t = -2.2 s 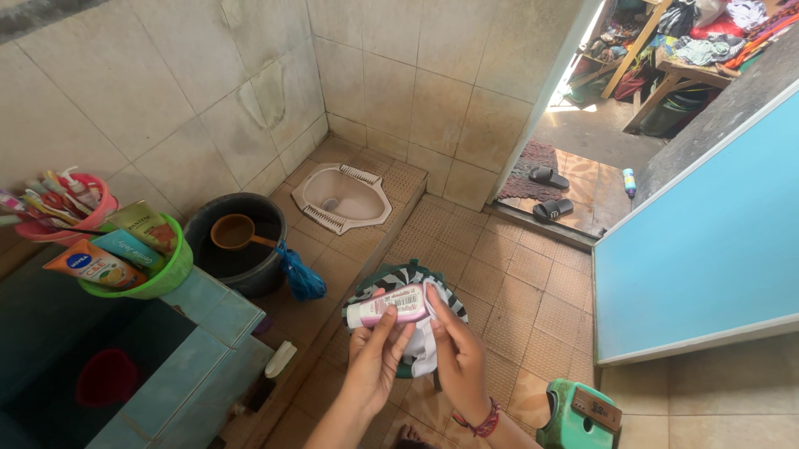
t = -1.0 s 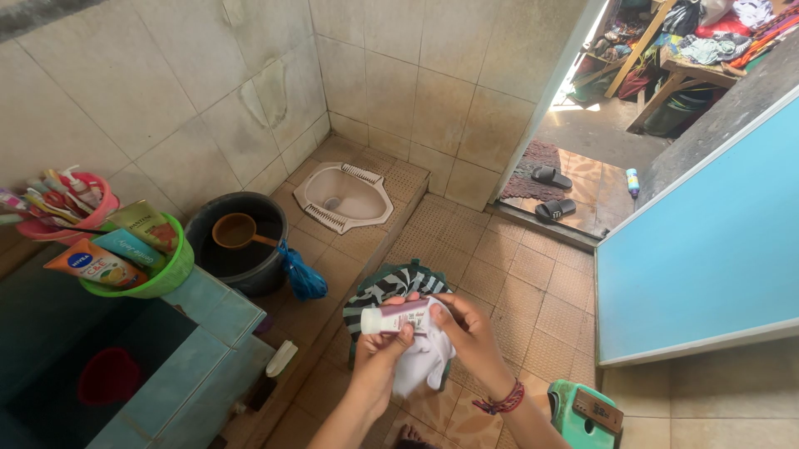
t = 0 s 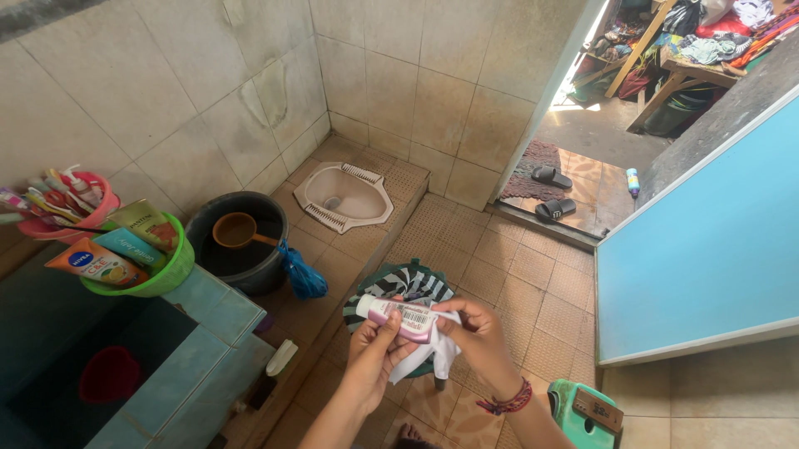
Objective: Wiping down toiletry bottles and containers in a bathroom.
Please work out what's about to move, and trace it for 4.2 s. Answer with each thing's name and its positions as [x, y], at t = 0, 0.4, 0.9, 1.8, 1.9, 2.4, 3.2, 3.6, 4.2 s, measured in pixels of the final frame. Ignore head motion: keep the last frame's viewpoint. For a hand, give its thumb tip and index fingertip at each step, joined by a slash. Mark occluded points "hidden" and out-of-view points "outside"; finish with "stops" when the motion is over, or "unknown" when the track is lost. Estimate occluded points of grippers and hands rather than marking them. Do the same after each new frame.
small purple bottle with white cap: [398, 317] [394, 316] [397, 303] [404, 309] [400, 307] [407, 310] [427, 335] [423, 334] [372, 351]
white wiping cloth: [431, 350] [435, 340] [428, 343] [434, 348] [429, 347] [440, 367] [436, 335] [435, 308] [391, 354]
left hand: [395, 313]/[404, 302] [392, 313]/[400, 303] [403, 317]/[399, 297] [416, 315]/[418, 315] [412, 314]/[415, 317] [416, 316]/[423, 314] [412, 322]/[426, 304] [433, 334]/[430, 303] [377, 353]/[378, 326]
right hand: [438, 323]/[434, 311] [429, 336]/[422, 302] [435, 313]/[428, 294] [437, 309]/[423, 300] [430, 316]/[421, 299] [437, 312]/[421, 302] [431, 292]/[427, 265] [420, 294]/[432, 260] [381, 316]/[363, 318]

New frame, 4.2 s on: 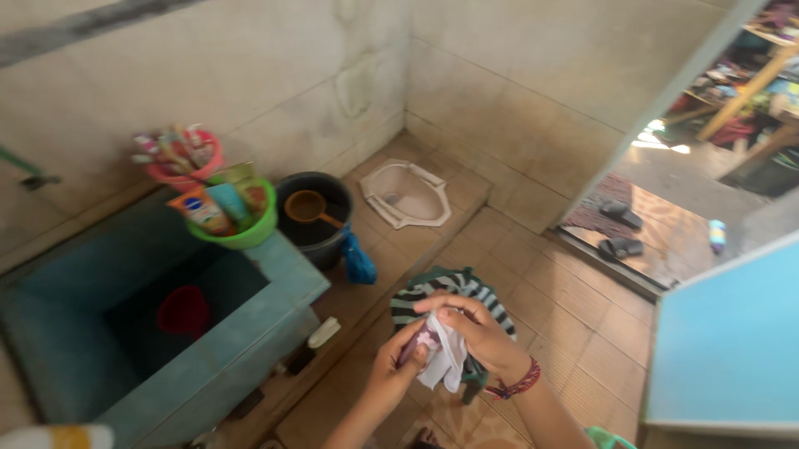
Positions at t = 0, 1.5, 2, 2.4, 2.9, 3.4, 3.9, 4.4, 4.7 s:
small purple bottle with white cap: [418, 344] [262, 274] [265, 238] [256, 177] [254, 189] [266, 205] [268, 206] [253, 193] [253, 193]
white wiping cloth: [443, 352] [291, 265] [295, 208] [304, 177] [281, 190] [289, 195] [297, 200] [304, 205] [325, 218]
left hand: [424, 347]/[427, 322] [267, 279]/[267, 265] [293, 259]/[286, 251] [285, 266]/[272, 260] [285, 280]/[278, 273] [288, 279]/[286, 272] [289, 281]/[286, 275] [286, 283]/[286, 276] [291, 285]/[293, 277]
right hand: [440, 313]/[421, 312] [273, 226]/[265, 231] [276, 224]/[265, 212] [282, 182]/[273, 170] [267, 196]/[263, 187] [278, 211]/[270, 202] [280, 212]/[271, 200] [283, 199]/[282, 191] [303, 197]/[302, 191]

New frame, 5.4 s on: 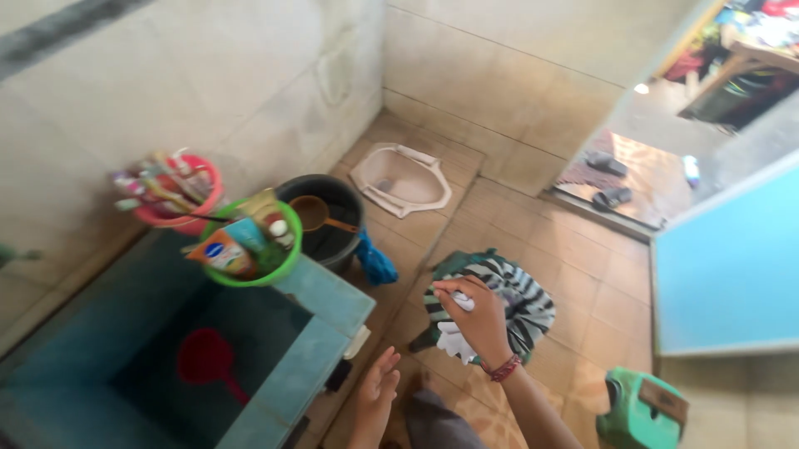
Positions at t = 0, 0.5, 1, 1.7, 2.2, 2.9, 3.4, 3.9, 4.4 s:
white wiping cloth: [456, 335] [533, 316] [541, 308] [528, 321] [530, 315] [523, 307] [492, 257] [507, 282] [522, 308]
black and white striped cloth: [503, 303] [503, 303] [503, 303] [486, 304] [499, 290] [507, 292] [492, 285] [485, 296] [486, 293]
left hand: [395, 373]/[390, 350] [438, 347]/[436, 329] [464, 320]/[463, 306] [448, 335]/[439, 328] [468, 313]/[462, 302] [463, 311]/[451, 293] [438, 309]/[430, 294] [462, 318]/[456, 304] [458, 315]/[441, 300]
right hand: [438, 293]/[438, 283] [528, 276]/[526, 268] [494, 291]/[491, 282] [483, 321]/[486, 315] [485, 285]/[485, 278] [485, 311]/[473, 284] [480, 262]/[476, 249] [492, 328]/[482, 316] [478, 296]/[467, 274]

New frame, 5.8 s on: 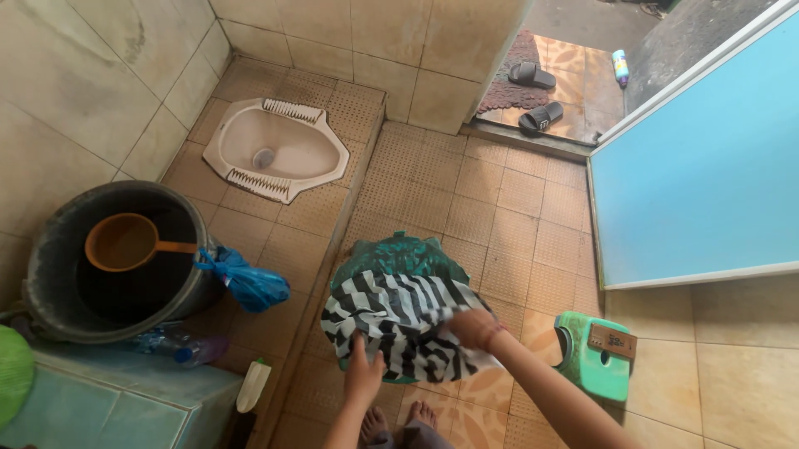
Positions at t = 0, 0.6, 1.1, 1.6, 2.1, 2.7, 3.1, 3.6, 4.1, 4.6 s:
white wiping cloth: [478, 357] hidden hidden hidden hidden hidden hidden [456, 302] [555, 356] [563, 303]
black and white striped cloth: [406, 324] [406, 322] [412, 324] [409, 327] [401, 321] [402, 322] [405, 323] [425, 351] stops
black bottle with blue nozzle: hidden hidden hidden hidden hidden [430, 335] [414, 327] [410, 322] [453, 338] [437, 304]
left hand: [381, 351]/[358, 329] [390, 350]/[372, 321] [398, 343]/[384, 313] [402, 347]/[394, 317] [399, 350]/[386, 323] [394, 356]/[386, 332] [397, 360]/[391, 335] [403, 340]/[384, 304] [455, 345]/[419, 287] [456, 362]/[432, 282]
right hand: [459, 333]/[441, 333] [419, 332]/[410, 328] [457, 324]/[453, 322] [455, 332]/[455, 332] [429, 315]/[427, 310] [457, 338]/[457, 334] [428, 326]/[431, 321] [433, 308]/[430, 301] [512, 291]/[493, 271] [554, 236]/[527, 202]

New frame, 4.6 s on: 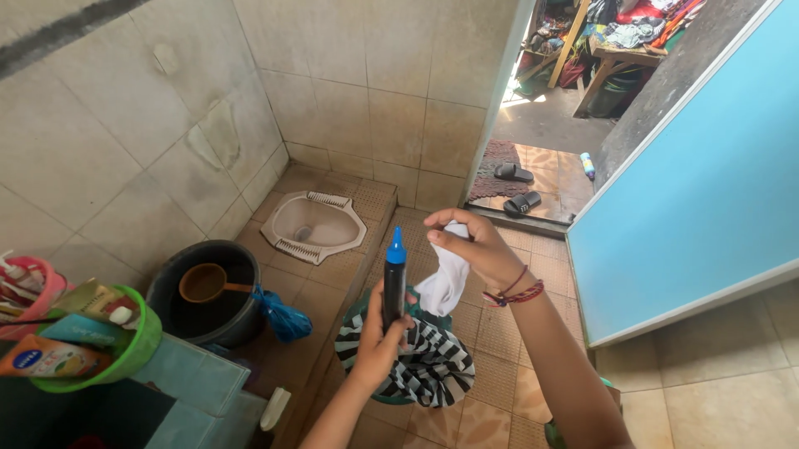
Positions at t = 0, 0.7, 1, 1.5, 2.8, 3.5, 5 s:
white wiping cloth: [446, 272] [422, 277] [394, 288] [397, 282] [366, 293] [372, 292] [390, 287]
black bottle with blue nozzle: [395, 287] [378, 306] [362, 305] [371, 299] [358, 330] [368, 333] [386, 336]
left hand: [405, 320]/[393, 275] [375, 320]/[383, 296] [355, 318]/[366, 299] [361, 318]/[371, 301] [350, 331]/[364, 338] [362, 330]/[377, 336] [385, 332]/[399, 335]
right hand: [435, 237]/[427, 225] [440, 254]/[430, 238] [416, 275]/[401, 262] [423, 265]/[408, 241] [384, 286]/[369, 289] [391, 289]/[378, 282] [400, 293]/[392, 281]

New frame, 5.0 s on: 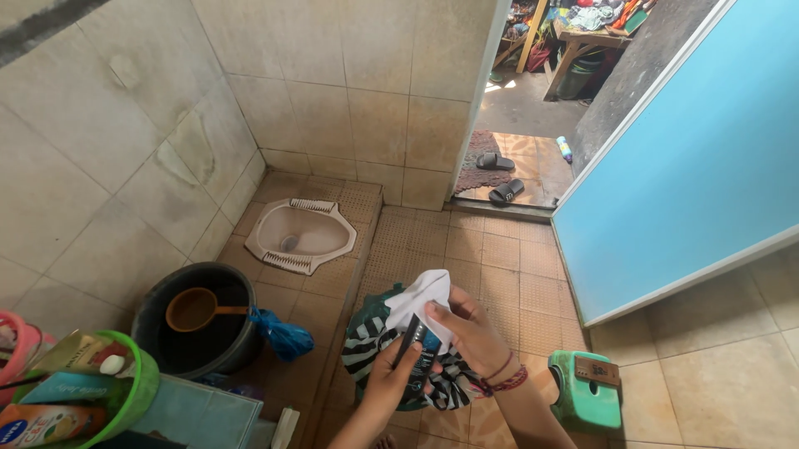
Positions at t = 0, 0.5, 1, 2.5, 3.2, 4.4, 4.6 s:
white wiping cloth: [422, 299] [407, 303] [403, 305] [414, 304] [415, 305] [394, 298] [395, 299]
black bottle with blue nozzle: [418, 348] [403, 356] [395, 351] stops
left hand: [418, 344]/[431, 344] [394, 340]/[414, 349] [399, 346]/[408, 342] [398, 351]/[408, 346] [392, 345]/[410, 358] [389, 340]/[408, 349] [391, 338]/[410, 351]
right hand: [434, 305]/[422, 292] [423, 306]/[410, 298] [410, 306]/[401, 304] [430, 291]/[416, 295] [423, 298]/[412, 296] [412, 297]/[398, 293] [408, 303]/[396, 297]

